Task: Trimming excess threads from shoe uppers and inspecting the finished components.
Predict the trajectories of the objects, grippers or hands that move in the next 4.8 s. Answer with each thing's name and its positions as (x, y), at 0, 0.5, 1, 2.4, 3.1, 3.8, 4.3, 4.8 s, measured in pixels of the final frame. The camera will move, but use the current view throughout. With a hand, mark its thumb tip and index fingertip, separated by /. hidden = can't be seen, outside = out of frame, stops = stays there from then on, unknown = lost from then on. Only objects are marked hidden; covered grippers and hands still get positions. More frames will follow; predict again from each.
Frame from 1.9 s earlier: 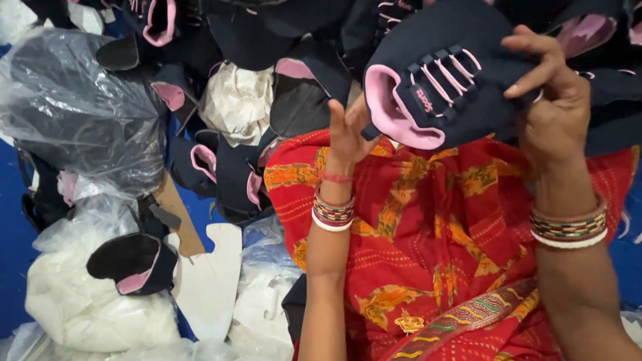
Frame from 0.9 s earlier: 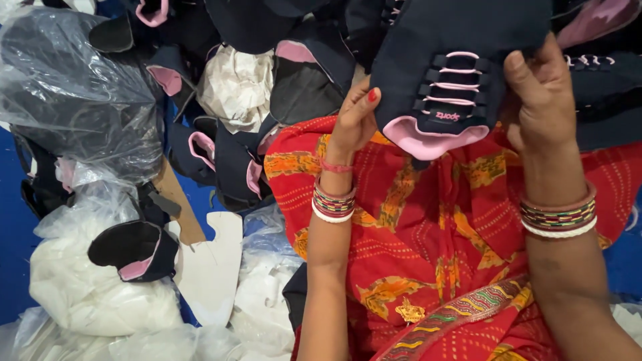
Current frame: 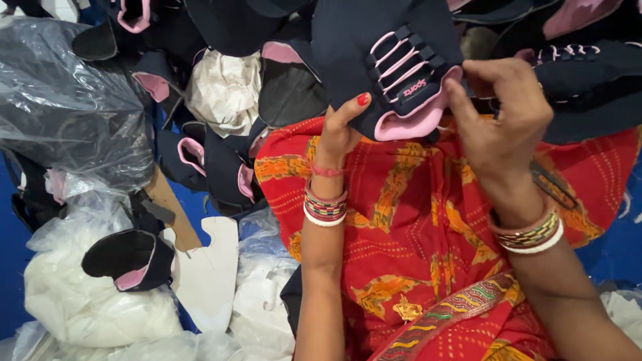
navy shoe upper with pink laces and lining: (396, 62) (392, 65) (411, 74) (431, 81) (431, 81) (426, 84) (432, 111) hidden
left hand: (364, 98)/(374, 66) (361, 102)/(373, 69) (373, 110)/(382, 78) (346, 67)/(387, 57) (387, 108)/(386, 70) (389, 109)/(386, 67) (379, 98)/(387, 71) (360, 72)/(373, 62)
right hand: (452, 81)/(469, 68) (618, 44)/(580, 55) (472, 66)/(472, 29) (506, 54)/(480, 46) (487, 80)/(484, 61) unknown

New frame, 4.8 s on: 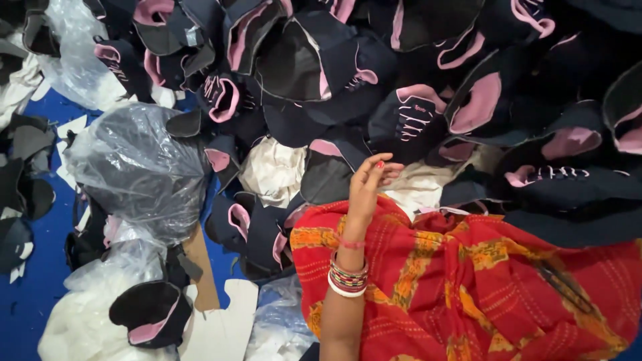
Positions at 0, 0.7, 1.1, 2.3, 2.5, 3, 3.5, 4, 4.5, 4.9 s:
navy shoe upper with pink laces and lining: (481, 140) (464, 140) (451, 136) (439, 163) (424, 147) (438, 164) (407, 136) (362, 132) stops
black thread snips: (563, 284) (563, 284) (563, 284) (563, 284) (563, 284) (569, 287) (492, 211) (416, 137) (399, 143) (396, 159)
left hand: (379, 163)/(389, 156) (382, 173)/(387, 163) (377, 169)/(389, 163) (415, 200)/(417, 175) (407, 188)/(406, 166) (406, 185)/(422, 174) (388, 170)/(390, 158) (354, 160)/(337, 149) (385, 149)/(358, 133) (384, 153)/(372, 131)
right hand: (576, 184)/(564, 163) (486, 139)/(499, 113) (515, 128)/(506, 119) (508, 157)/(499, 143) (595, 230)/(603, 222) (565, 289)/(592, 278) unknown

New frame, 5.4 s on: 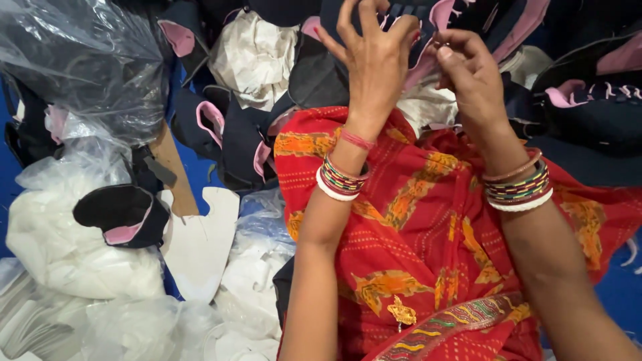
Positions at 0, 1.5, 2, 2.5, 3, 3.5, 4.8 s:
navy shoe upper with pink laces and lining: (406, 25) (387, 37) (381, 34) (385, 45) (391, 64) (388, 60) (385, 48)
black thread snips: (441, 45) (454, 36) (460, 35) (427, 57) (421, 55) (441, 82) (430, 75)
left hand: (414, 31)/(414, 24) (392, 44)/(396, 0) (384, 31)/(385, 33) (389, 31)/(391, 34) (386, 25)/(387, 34) (406, 88)/(390, 7) (402, 50)/(402, 49)
right hand: (444, 52)/(439, 37) (449, 38)/(448, 27) (446, 44)/(448, 29) (418, 67)/(425, 44) (420, 66)/(426, 50) (437, 77)/(438, 71) (420, 82)/(429, 68)

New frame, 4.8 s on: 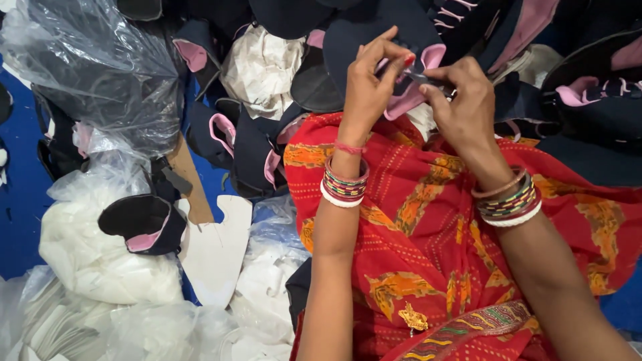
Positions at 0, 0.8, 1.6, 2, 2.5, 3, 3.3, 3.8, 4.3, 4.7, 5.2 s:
navy shoe upper with pink laces and lining: (386, 55) (378, 55) (384, 63) (385, 67) (379, 58) (387, 47) (396, 28) (397, 31) (397, 33) (396, 39) (404, 35)
black thread snips: (429, 81) (428, 92) (426, 82) (435, 92) (456, 62) (468, 31) (481, 2) (427, 60) (425, 61) (469, 16) (491, 15)
left hand: (402, 56)/(403, 55) (396, 85)/(394, 80) (393, 61)/(395, 56) (325, 39)/(330, 30) (381, 114)/(379, 88) (387, 81)/(384, 76) (393, 53)/(393, 48) (398, 56)/(398, 51) (399, 57)/(399, 52) (357, 44)/(363, 42) (370, 52)/(325, 25)
right hand: (422, 87)/(431, 72) (429, 88)/(431, 79) (419, 86)/(427, 75) (423, 95)/(430, 79) (423, 77)/(426, 65) (433, 45)/(435, 34) (463, 18)/(474, 2) (431, 73)/(439, 54) (429, 70)/(435, 57) (450, 30)/(465, 1) (452, 30)/(459, 8)

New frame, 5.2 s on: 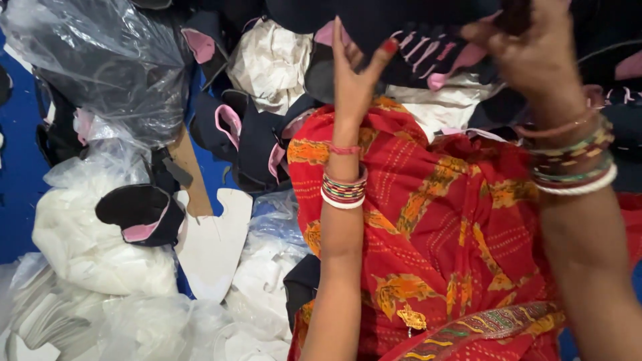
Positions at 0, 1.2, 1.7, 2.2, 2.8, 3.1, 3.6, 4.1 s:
navy shoe upper with pink laces and lining: (421, 35) (481, 47) (451, 56) (412, 38) (432, 46) (443, 51) (445, 63) (441, 61)
black thread snips: (514, 18) hidden (559, 49) (520, 170) (563, 173) (486, 101) (481, 96) (518, 79)
left hand: (384, 51)/(339, 21) (313, 56)/(287, 40) (412, 88)/(415, 81) (398, 92)/(397, 75) (409, 93)/(411, 76) (421, 104)/(423, 83) (426, 115)/(428, 89) (433, 109)/(427, 73)
right hand: (472, 31)/(481, 10) (553, 21)/(562, 28) (535, 56)/(526, 59) (510, 175)/(525, 157) (537, 168)/(549, 158) (474, 95)/(464, 83) (475, 100)/(473, 77) (478, 72)/(490, 67)

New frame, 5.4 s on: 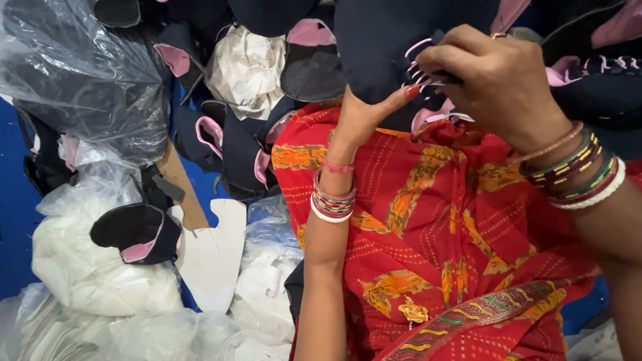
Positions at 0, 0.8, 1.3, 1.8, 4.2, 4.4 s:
navy shoe upper with pink laces and lining: (413, 52) (417, 61) (416, 64) (421, 64) (430, 54) (434, 49)
black thread snips: (446, 76) (501, 42) (452, 43) hidden hidden hidden
left hand: (410, 92)/(401, 66) (404, 85)/(398, 62) (410, 87)/(405, 64) (402, 79)/(404, 64) (383, 83)/(389, 60) (382, 79)/(392, 60)
right hand: (432, 79)/(427, 61) (468, 30)/(472, 28) (427, 50)/(431, 38) unknown

